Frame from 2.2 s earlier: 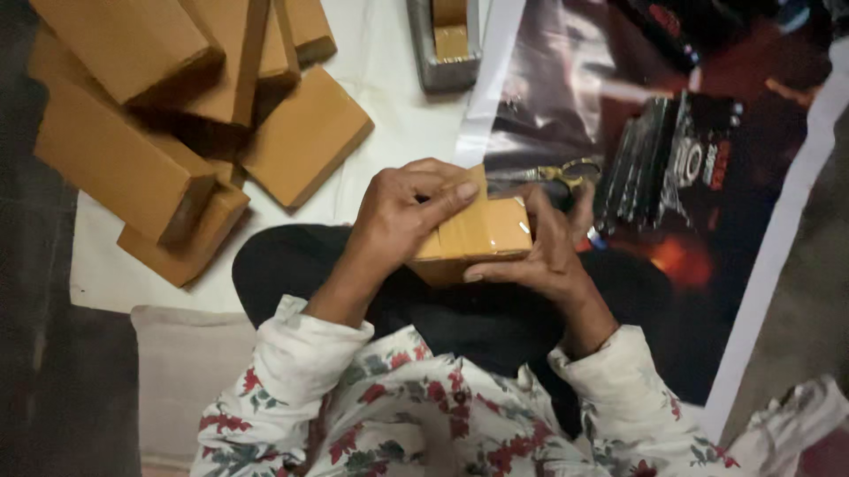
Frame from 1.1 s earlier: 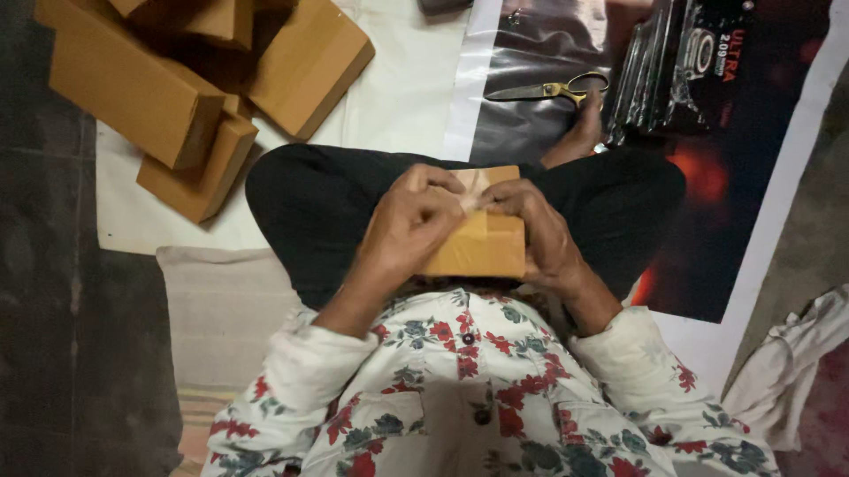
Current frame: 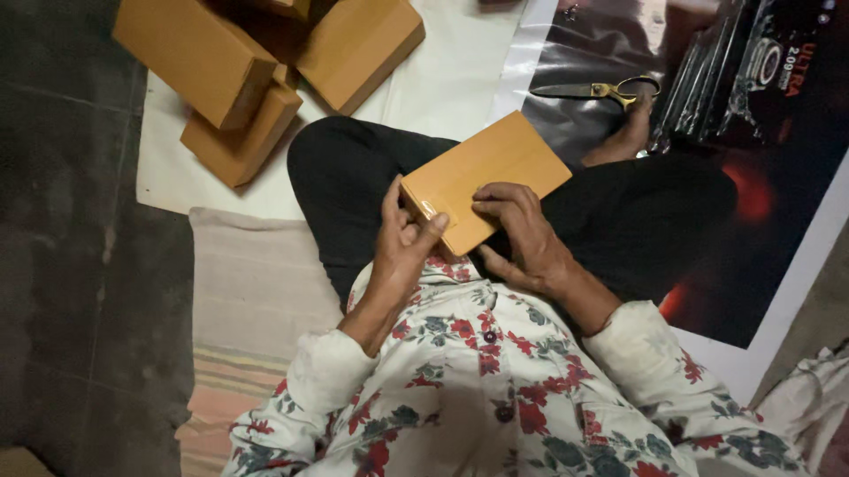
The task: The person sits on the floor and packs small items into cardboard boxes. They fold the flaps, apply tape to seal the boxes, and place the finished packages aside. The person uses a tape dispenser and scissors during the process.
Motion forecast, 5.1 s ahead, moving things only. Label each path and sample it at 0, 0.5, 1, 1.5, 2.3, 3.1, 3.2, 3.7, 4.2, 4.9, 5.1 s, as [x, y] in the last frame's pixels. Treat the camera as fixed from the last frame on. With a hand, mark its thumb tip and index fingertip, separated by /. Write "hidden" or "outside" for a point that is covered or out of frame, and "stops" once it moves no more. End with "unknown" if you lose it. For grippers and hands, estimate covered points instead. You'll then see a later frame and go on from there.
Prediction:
taped brown cardboard box: [486, 182] [488, 183] [515, 151] [519, 147] [513, 151] [517, 161] [511, 166] [502, 151] [509, 147] [507, 152] [508, 159]
left hand: [441, 214]/[401, 174] [448, 239]/[404, 172] [434, 131]/[429, 122] [477, 140]/[442, 128] [434, 119]/[436, 139] [477, 111]/[437, 85] [486, 118]/[457, 118] [552, 148]/[529, 64] [514, 126]/[475, 61] [539, 186]/[506, 99] [530, 194]/[489, 111]
right hand: [482, 248]/[480, 205] [535, 178]/[563, 137] [573, 139]/[569, 120] [573, 138]/[588, 110] [577, 139]/[586, 112] [575, 111]/[575, 116] [575, 109]/[589, 104] [568, 96]/[571, 108] [569, 94]/[567, 110] [573, 98]/[564, 116] [573, 103]/[572, 123]

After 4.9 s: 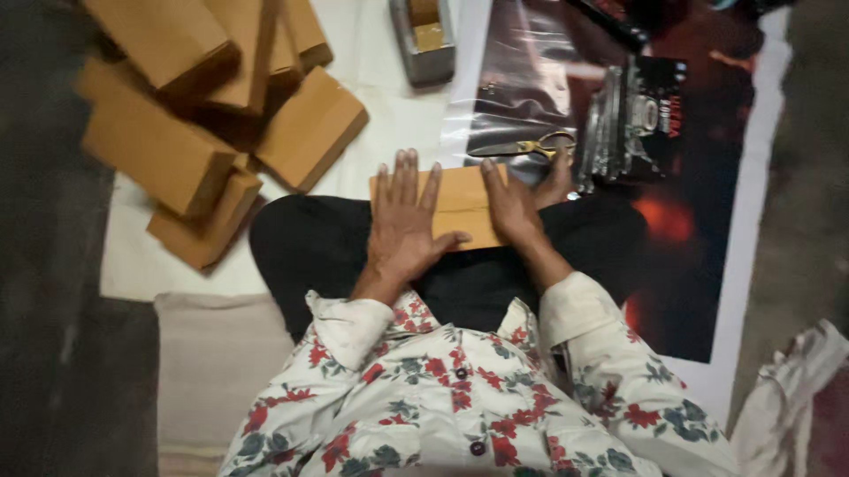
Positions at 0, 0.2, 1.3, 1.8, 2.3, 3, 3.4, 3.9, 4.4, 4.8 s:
taped brown cardboard box: [440, 208] [442, 214] [446, 211] [442, 208] [438, 211] [439, 210] [442, 211] [452, 200] [458, 204] [435, 198]
left hand: [469, 235]/[433, 164] [460, 243]/[420, 174] [449, 207]/[401, 145] [429, 222]/[377, 174] [389, 176]/[377, 178] [406, 187]/[380, 174] [409, 185]/[386, 180] [392, 181]/[389, 166] [401, 183]/[387, 170] [401, 181]/[384, 173]
right hand: [490, 162]/[487, 176] [491, 166]/[495, 181] [492, 162]/[487, 173] [497, 159]/[491, 167] [492, 162]/[490, 164] [507, 155]/[496, 160] [506, 157]/[495, 167] [524, 154]/[547, 142] [383, 155]/[416, 102] [450, 143]/[487, 98]

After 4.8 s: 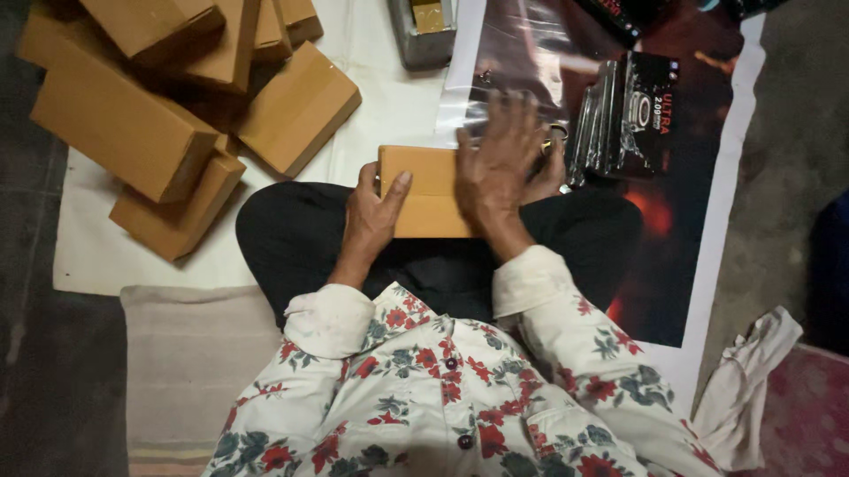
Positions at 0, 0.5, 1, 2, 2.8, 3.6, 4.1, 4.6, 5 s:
taped brown cardboard box: [440, 192] [447, 199] [441, 203] [424, 200] [229, 101] [26, 200] [16, 138] outside outside
left hand: [408, 173]/[388, 166] [401, 167]/[389, 172] [396, 155]/[383, 165] [375, 230]/[382, 223] [226, 166]/[238, 155] [55, 266]/[67, 244] [65, 195]/[77, 177] outside/[6, 85] outside
right hand: [459, 138]/[497, 95] [524, 141]/[549, 135] [512, 146]/[500, 166] [524, 134]/[484, 149] [481, 173]/[473, 181] [464, 169]/[461, 173] [460, 171]/[460, 178] [460, 176]/[461, 187] [457, 177]/[459, 190]

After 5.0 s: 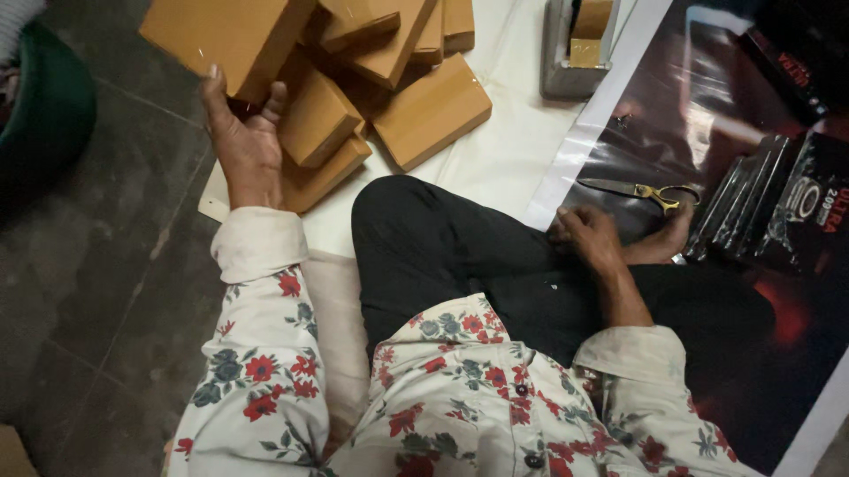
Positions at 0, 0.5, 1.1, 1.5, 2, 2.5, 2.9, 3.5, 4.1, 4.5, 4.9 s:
taped brown cardboard box: [228, 33] [202, 91] [208, 171] [215, 169] [224, 155] [262, 162] stops
gold-handled scissors: [643, 192] [643, 192] [643, 192] [643, 192] [643, 192] [643, 192] [643, 192] [646, 182] [662, 145] [689, 118] [685, 107]
left hand: [210, 73]/[220, 59] [173, 163]/[194, 146] [210, 203]/[223, 190] [223, 201]/[230, 184] [216, 174]/[226, 162] [296, 195]/[309, 192] [361, 192]/[359, 194] [385, 179]/[381, 180] [382, 182]/[376, 184] [387, 179]/[381, 180] [387, 179]/[382, 177]
right hand: [560, 209]/[557, 222] [559, 209]/[558, 217] [555, 208]/[554, 217] [553, 210]/[553, 220] [552, 210]/[552, 216] [551, 213]/[553, 222] [546, 211]/[550, 217] [628, 176]/[631, 171] [651, 166]/[655, 162] [677, 128]/[677, 138] [673, 121]/[684, 126]

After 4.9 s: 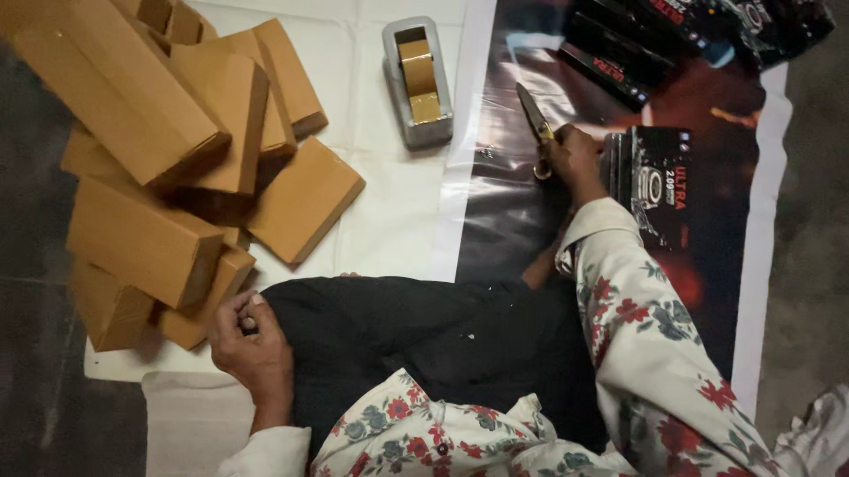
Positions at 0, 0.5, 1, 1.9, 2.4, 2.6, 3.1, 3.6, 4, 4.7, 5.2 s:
gold-handled scissors: [543, 130] [539, 156] stops
left hand: [256, 296]/[250, 295] [305, 276]/[290, 266] [365, 194]/[370, 184] [298, 348]/[273, 325] [298, 340]/[279, 317] [300, 341]/[280, 318] [291, 345]/[275, 329] [295, 335]/[281, 321] [303, 333]/[286, 317] [266, 434]/[226, 436] [280, 424]/[238, 419]
right hand: [542, 138]/[553, 139] [456, 205]/[468, 178] [463, 264]/[468, 239] [569, 208]/[571, 199] [596, 219]/[598, 198] [599, 213]/[598, 195] [656, 217]/[648, 204] [609, 323]/[623, 314] [627, 311]/[640, 304] [587, 444]/[609, 433] [587, 447]/[596, 450]

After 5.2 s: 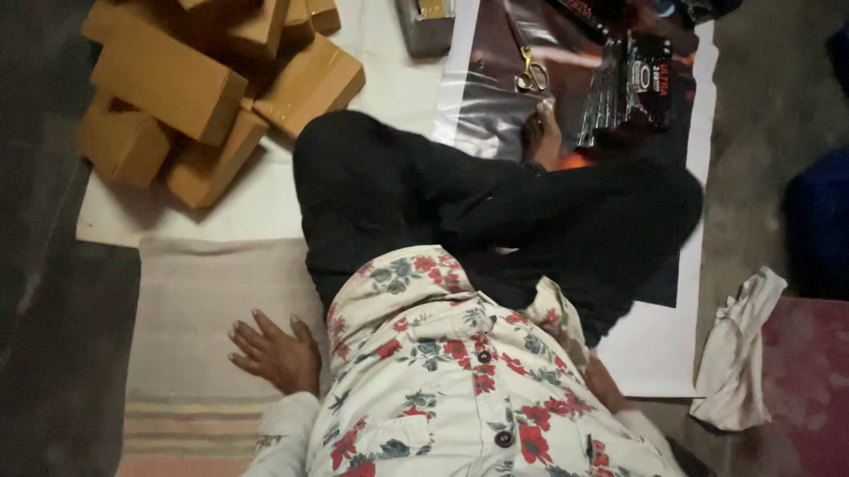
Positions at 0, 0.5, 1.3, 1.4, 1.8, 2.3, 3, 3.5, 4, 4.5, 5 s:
brown cardboard box with loose flaps: hidden hidden hidden hidden outside outside outside outside [450, 31] [450, 53] [448, 61]
left hand: [295, 318]/[252, 313] [297, 326]/[245, 350] unknown
right hand: [571, 354]/[578, 360] [561, 330]/[566, 337] [585, 265]/[586, 271] [592, 257]/[593, 263] [656, 190]/[651, 199] outside outside outside [505, 78]/[511, 58] [509, 50]/[477, 55] [468, 72]/[467, 65]

